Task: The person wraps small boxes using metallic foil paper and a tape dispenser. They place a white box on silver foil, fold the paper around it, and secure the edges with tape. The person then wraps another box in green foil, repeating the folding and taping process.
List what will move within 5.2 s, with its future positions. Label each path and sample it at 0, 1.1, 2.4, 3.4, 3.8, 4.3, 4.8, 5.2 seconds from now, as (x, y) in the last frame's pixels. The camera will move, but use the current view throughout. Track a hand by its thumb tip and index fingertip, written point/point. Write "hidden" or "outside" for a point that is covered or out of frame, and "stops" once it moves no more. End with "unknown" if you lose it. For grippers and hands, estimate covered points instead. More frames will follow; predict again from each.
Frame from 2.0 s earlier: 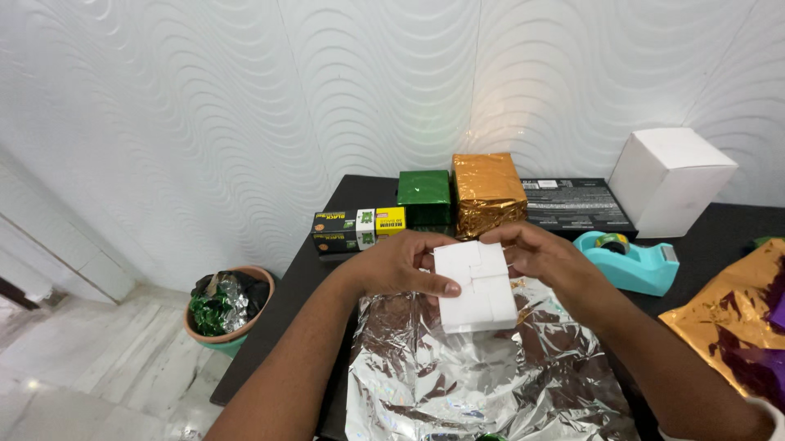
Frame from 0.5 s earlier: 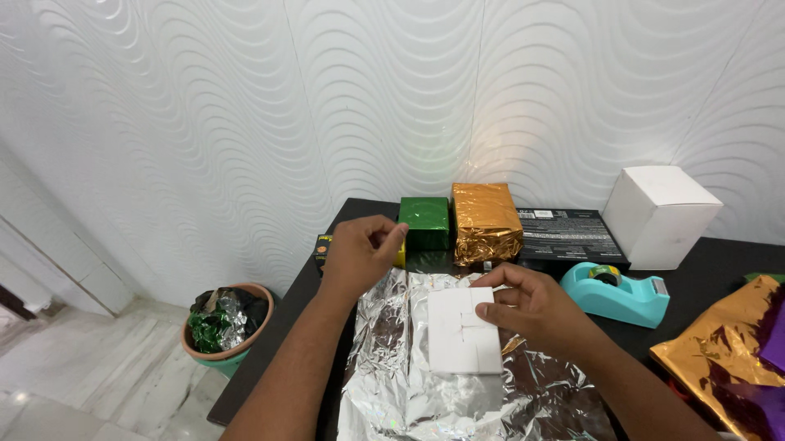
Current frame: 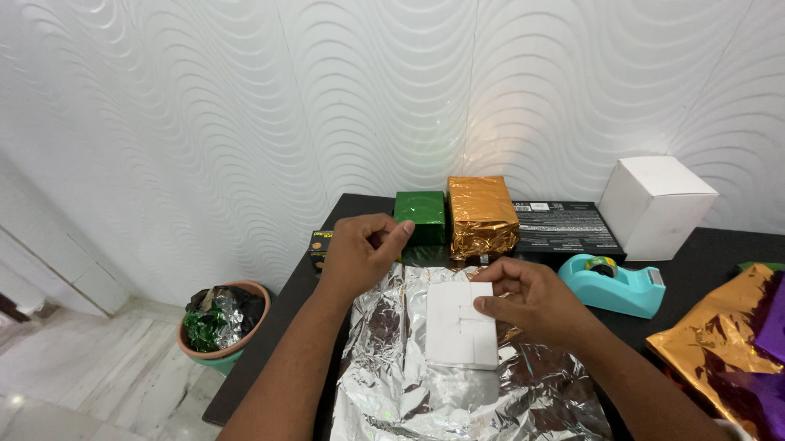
small white cardboard box: (461, 325) (477, 331) stops
turquoise tape dispenser: (612, 288) (612, 288) (628, 291) stops
clear tape strip: hidden hidden hidden hidden (654, 229) (470, 223) (469, 239) (472, 243)
left hand: (409, 227)/(399, 243) (514, 271)/(508, 249) (612, 294)/(612, 256) (614, 292)/(624, 220) (489, 222)/(478, 208) (445, 223)/(442, 212) (460, 239)/(473, 212) (463, 245)/(467, 211)
right hand: (478, 304)/(474, 287) (621, 266)/(631, 273) (662, 269)/(674, 285) (690, 235)/(706, 243) (649, 218)/(663, 218) (493, 229)/(492, 219) (484, 246)/(480, 238) (482, 251)/(478, 246)

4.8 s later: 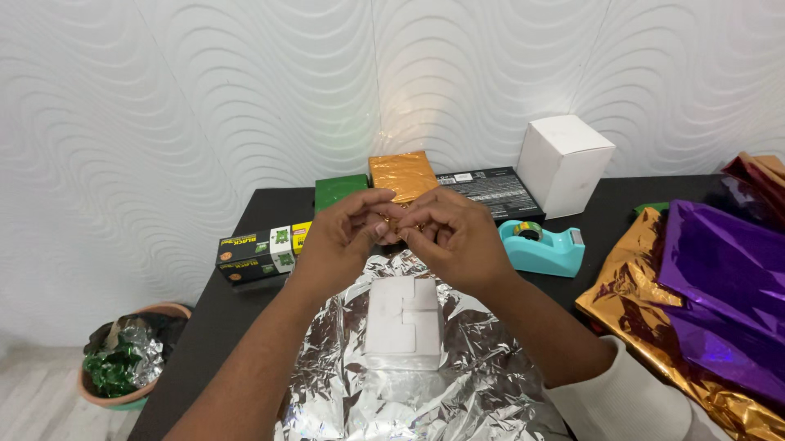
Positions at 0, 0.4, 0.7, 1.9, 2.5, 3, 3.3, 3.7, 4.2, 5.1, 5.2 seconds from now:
small white cardboard box: (404, 321) (404, 321) (404, 321) (404, 321) (404, 321) (404, 321) (404, 321) (402, 335) (402, 341) stops
clear tape strip: (394, 227) (397, 230) (394, 226) (391, 235) (397, 221) (409, 222) (403, 274) (403, 288) (409, 295) stops
left hand: (385, 227)/(395, 197) (389, 233)/(388, 197) (384, 224)/(382, 193) (391, 233)/(394, 214) (374, 216)/(374, 203) (355, 215)/(354, 198) (370, 228)/(375, 215) (391, 291)/(398, 278) (402, 303)/(394, 288) stops
right hand: (409, 232)/(404, 224) (408, 237)/(403, 232) (405, 231)/(401, 226) (394, 241)/(394, 233) (410, 230)/(405, 227) (423, 227)/(427, 219) (414, 274)/(410, 271) (413, 298)/(398, 285) (417, 293)/(394, 268) (415, 294)/(388, 259) (414, 294)/(388, 257)

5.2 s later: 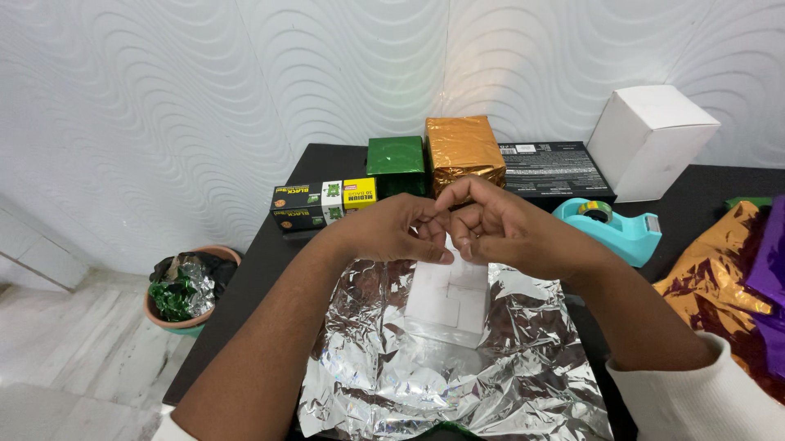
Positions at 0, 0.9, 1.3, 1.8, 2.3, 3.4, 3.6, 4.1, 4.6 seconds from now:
left hand: (448, 264)/(444, 247) (449, 266)/(447, 249) (448, 264)/(458, 243) (450, 265)/(456, 242) (449, 264)/(454, 242) (448, 266)/(450, 247) (449, 266)/(455, 235) (449, 265)/(455, 231) (450, 264)/(455, 227)
right hand: (466, 254)/(442, 213) (460, 261)/(435, 218) (466, 255)/(444, 213) (468, 260)/(447, 214) (471, 256)/(443, 213) (467, 260)/(440, 210) (467, 261)/(441, 211) (468, 268)/(443, 211) (465, 273)/(444, 212)

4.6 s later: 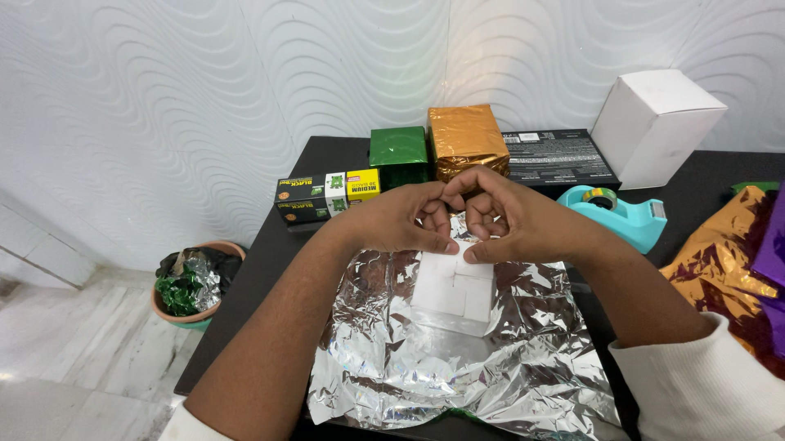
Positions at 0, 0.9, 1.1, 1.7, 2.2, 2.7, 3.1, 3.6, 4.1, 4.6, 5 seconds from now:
small white cardboard box: (453, 288) (456, 287) (457, 286) (460, 286) (458, 286) (453, 292) (460, 269) (467, 248) stops
left hand: (455, 252)/(460, 215) (456, 253)/(463, 214) (456, 253)/(463, 214) (458, 251)/(461, 217) (459, 252)/(463, 216) (455, 255)/(460, 219) (457, 237)/(454, 206) (459, 206)/(446, 196) (453, 206)/(440, 204) stops
right hand: (470, 261)/(448, 200) (471, 234)/(457, 193) (470, 236)/(456, 193) (473, 232)/(459, 191) (474, 237)/(465, 215) (474, 271)/(474, 264) (620, 169)/(627, 175) (628, 195)/(644, 205) (627, 198)/(647, 211) (632, 198)/(650, 210) (652, 195)/(652, 203)

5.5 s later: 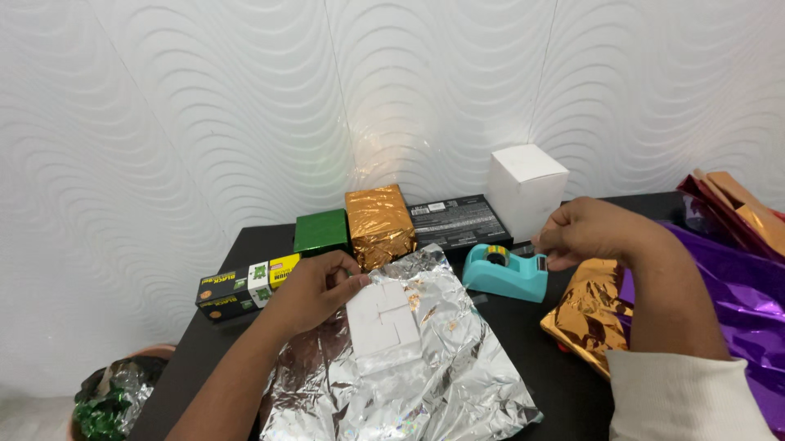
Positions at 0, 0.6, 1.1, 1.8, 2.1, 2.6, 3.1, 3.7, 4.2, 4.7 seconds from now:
small white cardboard box: (383, 323) (381, 320) (381, 314) (382, 313) (384, 313) (384, 306) (385, 312) (383, 312) (384, 314) (383, 320)
clear tape strip: hidden hidden hidden hidden hidden hidden hidden (549, 262) (511, 183) (409, 292)
left hand: (365, 281)/(355, 282) (364, 279)/(355, 280) (364, 275)/(355, 274) (362, 276)/(353, 277) (364, 275)/(354, 275) (363, 270)/(353, 270) (364, 272)/(354, 271) (363, 275)/(353, 275) (360, 269)/(355, 271) (375, 338)/(392, 287)
right hand: (541, 241)/(541, 248) (539, 239)/(545, 247) (546, 238)/(555, 240) (552, 246)/(554, 254) (559, 244)/(561, 254) (557, 244)/(561, 251) (556, 252)/(560, 253) (561, 250)/(571, 254) (514, 183)/(531, 187) (411, 293)/(418, 293)

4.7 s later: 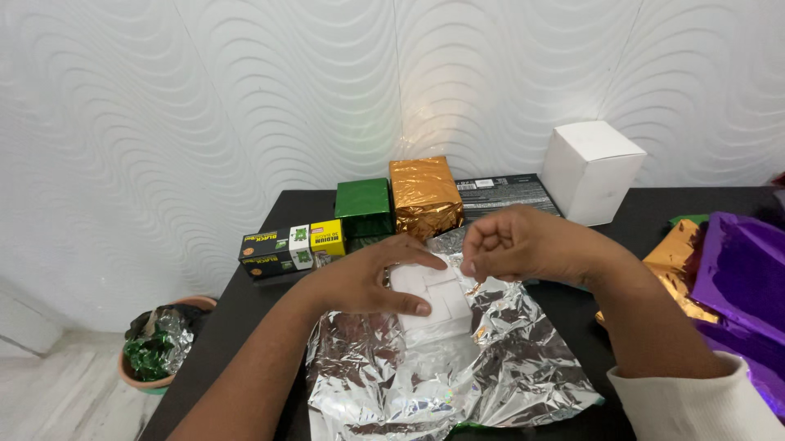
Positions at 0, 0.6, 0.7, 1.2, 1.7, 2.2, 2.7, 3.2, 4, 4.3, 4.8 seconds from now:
silver foil sheet: (442, 343) (439, 345) (439, 345) (439, 345) (439, 345) (442, 347) (437, 354) (434, 360) (429, 340) stops
clear tape strip: (464, 274) (442, 297) (442, 298) (440, 301) (453, 295) (449, 295) hidden hidden hidden hidden hidden
left hand: (426, 318)/(445, 268) (423, 323)/(441, 271) (422, 322)/(442, 271) (421, 322)/(441, 269) (421, 321)/(441, 269) (419, 317)/(434, 258) (397, 235)/(404, 247) (397, 227)/(396, 247) (289, 269)/(267, 267) (309, 283)/(277, 265) outside
right hand: (466, 275)/(473, 277) (451, 303)/(453, 305) (451, 304)/(454, 305) (446, 310)/(460, 301) (457, 305)/(484, 294) (449, 306)/(464, 278) (439, 338)/(408, 258) (443, 349)/(403, 247) (464, 219)/(479, 230) (500, 248)/(500, 261) (546, 256)/(532, 288)

